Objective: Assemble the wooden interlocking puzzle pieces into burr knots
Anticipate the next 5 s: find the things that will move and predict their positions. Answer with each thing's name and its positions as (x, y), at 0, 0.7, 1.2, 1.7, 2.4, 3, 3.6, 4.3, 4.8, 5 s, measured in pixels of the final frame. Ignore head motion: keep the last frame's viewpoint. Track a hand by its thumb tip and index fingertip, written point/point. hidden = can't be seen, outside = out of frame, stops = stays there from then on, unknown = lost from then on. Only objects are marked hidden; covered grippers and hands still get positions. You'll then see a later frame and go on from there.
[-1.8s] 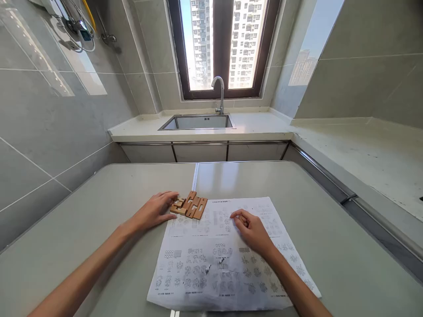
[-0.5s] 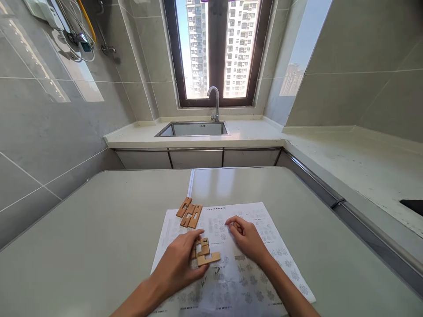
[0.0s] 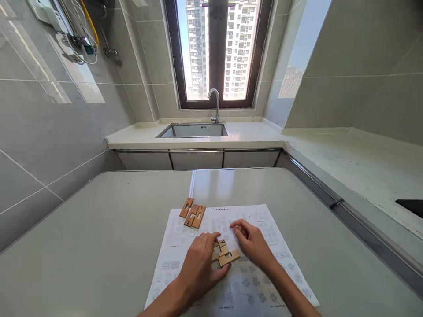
notched square wooden bar: (229, 258) (240, 271) (244, 274) (231, 266) (224, 220) (228, 217) (224, 224) (218, 234) stops
notched square wooden bar: (215, 254) (212, 260) (213, 263) (217, 269) (215, 227) (216, 224) (214, 233) (212, 237) (213, 233) (213, 233)
notched square wooden bar: (223, 247) (221, 261) stops
left hand: (224, 265)/(223, 238) (210, 271)/(215, 259) (215, 277)/(211, 269) (224, 276)/(221, 266) (211, 220)/(215, 226) (211, 223)/(213, 225) (209, 223)/(216, 225) (212, 228)/(218, 228) (215, 234)/(220, 227) (216, 237)/(220, 227)
right hand: (234, 227)/(231, 231) (243, 276)/(243, 274) (246, 280)/(247, 273) (231, 279)/(233, 271) (222, 229)/(219, 228) (229, 215)/(229, 213) (224, 220)/(220, 219) (218, 235)/(218, 234) stops

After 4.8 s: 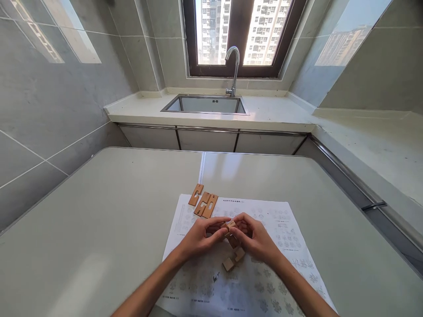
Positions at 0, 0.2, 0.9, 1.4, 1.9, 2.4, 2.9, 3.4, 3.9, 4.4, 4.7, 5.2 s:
notched square wooden bar: (231, 228) (232, 229) (232, 236) (233, 236) (230, 232) (230, 233) (216, 216) (222, 220) (225, 224) (227, 230) stops
notched square wooden bar: (225, 228) (225, 227) (226, 229) (226, 228) (223, 227) (224, 227) (216, 212) (219, 214) (222, 216) (224, 220) (223, 222) (223, 225)
notched square wooden bar: (233, 260) (233, 260) (233, 260) (233, 260) (233, 260) (233, 260) (230, 261) (234, 238) (236, 220) (234, 222) (234, 225) (234, 226)
left hand: (228, 232)/(232, 221) (229, 234)/(232, 221) (231, 233)/(227, 230) (230, 233)/(226, 232) (232, 249)/(230, 223) (233, 250)/(230, 224) (225, 224)/(216, 209) (229, 230)/(220, 210) (231, 236)/(224, 211) (229, 240)/(226, 215) (227, 242)/(228, 216) (231, 241)/(230, 219)
right hand: (230, 228)/(232, 228) (231, 228)/(232, 229) (231, 227)/(232, 236) (231, 223)/(233, 235) (232, 220)/(231, 229) (233, 219)/(232, 228) (229, 268)/(229, 247) (233, 229)/(235, 231) (238, 224)/(235, 218) (235, 228)/(232, 221) (235, 230)/(229, 223) (234, 230)/(230, 225)

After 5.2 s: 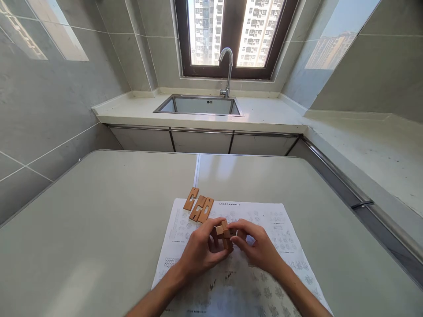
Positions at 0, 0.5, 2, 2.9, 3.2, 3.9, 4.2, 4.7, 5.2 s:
notched square wooden bar: (226, 239) (227, 242) (256, 204) (268, 203) stops
notched square wooden bar: (221, 231) (218, 231) (257, 204) (269, 204) stops
notched square wooden bar: (232, 232) (233, 231) (257, 205) (268, 205) stops
flat notched wooden slat: (191, 199) (191, 199) (194, 195) (210, 202) (215, 206) (214, 207) stops
flat notched wooden slat: (198, 208) (198, 208) (201, 203) (213, 213) (217, 216) stops
flat wooden slat with oval slot: (206, 210) (206, 210) (206, 211) (219, 220) (223, 223) (223, 224) (226, 227) (227, 229) (228, 238)
left hand: (229, 247)/(227, 224) (232, 258)/(229, 226) (207, 220)/(205, 201) (216, 232)/(220, 212) (216, 229)/(218, 212) (211, 224)/(211, 219) (213, 226)/(211, 222) (214, 228)/(211, 227) (210, 221)/(210, 223)
right hand: (232, 236)/(228, 230) (232, 234)/(232, 239) (257, 208)/(255, 213) (268, 207)/(269, 211) (261, 209)/(264, 213) (236, 224)/(237, 222) (227, 234)/(231, 215) (223, 239)/(228, 217) (223, 241)/(226, 236)

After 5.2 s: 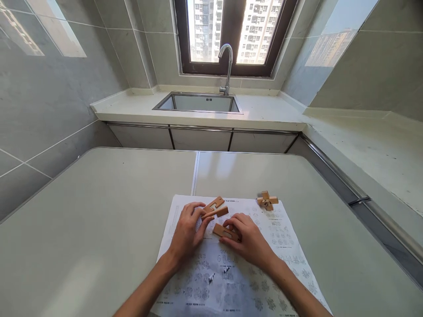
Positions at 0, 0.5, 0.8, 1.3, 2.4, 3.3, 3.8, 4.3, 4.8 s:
flat notched wooden slat: (216, 213) (218, 214) (219, 217) (223, 221) (224, 224) (224, 225) (223, 225) (229, 223) (228, 222)
flat wooden slat with oval slot: (226, 233) (236, 215) (235, 215) (235, 215) (235, 218) (234, 220) (233, 221) (223, 222) (223, 222)
left hand: (208, 217)/(209, 219) (209, 216)/(209, 223) (213, 217)/(210, 227) (220, 226)/(217, 237) (220, 228)/(218, 241) (220, 229)/(217, 242) (221, 230)/(220, 242) (224, 229)/(217, 242) (225, 230)/(218, 242)
right hand: (221, 237)/(224, 232) (234, 218)/(231, 221) (233, 222)/(227, 209) (234, 223)/(230, 203) (235, 226)/(228, 205) (234, 227)/(227, 206) (234, 230)/(227, 206) (228, 235)/(219, 212) (230, 234)/(222, 211)

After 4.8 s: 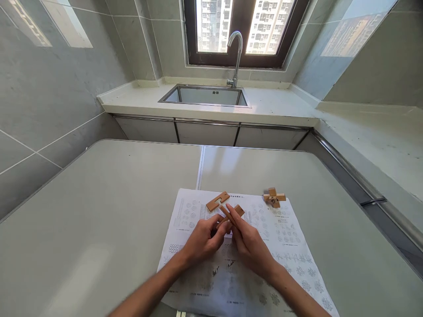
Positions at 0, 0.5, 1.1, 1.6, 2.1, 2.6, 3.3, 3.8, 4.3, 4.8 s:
flat notched wooden slat: (217, 202) (217, 202) (217, 202) (217, 202) (217, 202) (217, 202) (227, 201) (233, 209) (232, 206) (238, 213)
flat notched wooden slat: (233, 216) (233, 215) (233, 215) (233, 216) (228, 214) (206, 194) (219, 200) (220, 201) (220, 201) (215, 200)
flat wooden slat with oval slot: (227, 216) (229, 214) (231, 218) (231, 219) (231, 214) (206, 195) (219, 202) (220, 202) (220, 202) (215, 197)
left hand: (230, 224)/(222, 235) (231, 223)/(221, 236) (230, 225)/(217, 236) (230, 225)/(219, 237) (226, 220)/(220, 232) (203, 201)/(208, 204) (214, 206)/(218, 218) (214, 207)/(216, 221) (214, 207)/(215, 221) (214, 205)/(216, 218)
right hand: (234, 228)/(226, 205) (237, 226)/(229, 204) (234, 225)/(224, 207) (235, 226)/(224, 208) (234, 226)/(234, 200) (236, 224)/(226, 213) (232, 224)/(227, 212) (233, 222)/(233, 213) (232, 222)/(231, 217) (239, 217)/(241, 216)

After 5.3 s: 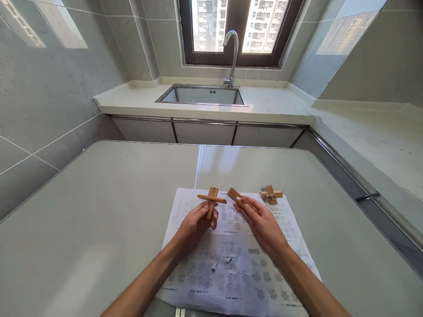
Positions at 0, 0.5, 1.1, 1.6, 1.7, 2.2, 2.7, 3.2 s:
flat notched wooden slat: (238, 199) (234, 206) (229, 205) (225, 213) (224, 214) (224, 217) (223, 213) (226, 211)
flat notched wooden slat: (211, 202) (215, 204) (217, 210) (223, 212) (221, 214) (224, 221) (224, 220) (226, 210)
flat wooden slat with oval slot: (212, 199) (214, 200) (214, 203) (221, 210) (220, 213) (226, 217) (227, 214) (224, 211)
left hand: (210, 205)/(217, 208) (213, 207)/(218, 218) (216, 210)/(218, 223) (223, 222)/(228, 231) (226, 226)/(228, 237) (228, 231)/(225, 244) (224, 227)/(224, 244) (212, 207)/(217, 232)
right hand: (245, 202)/(241, 199) (244, 204)/(239, 213) (239, 209)/(235, 210) (234, 212)/(229, 213) (234, 213)/(229, 214) (233, 215)/(229, 216) (232, 216)/(224, 216) (232, 217)/(233, 230)

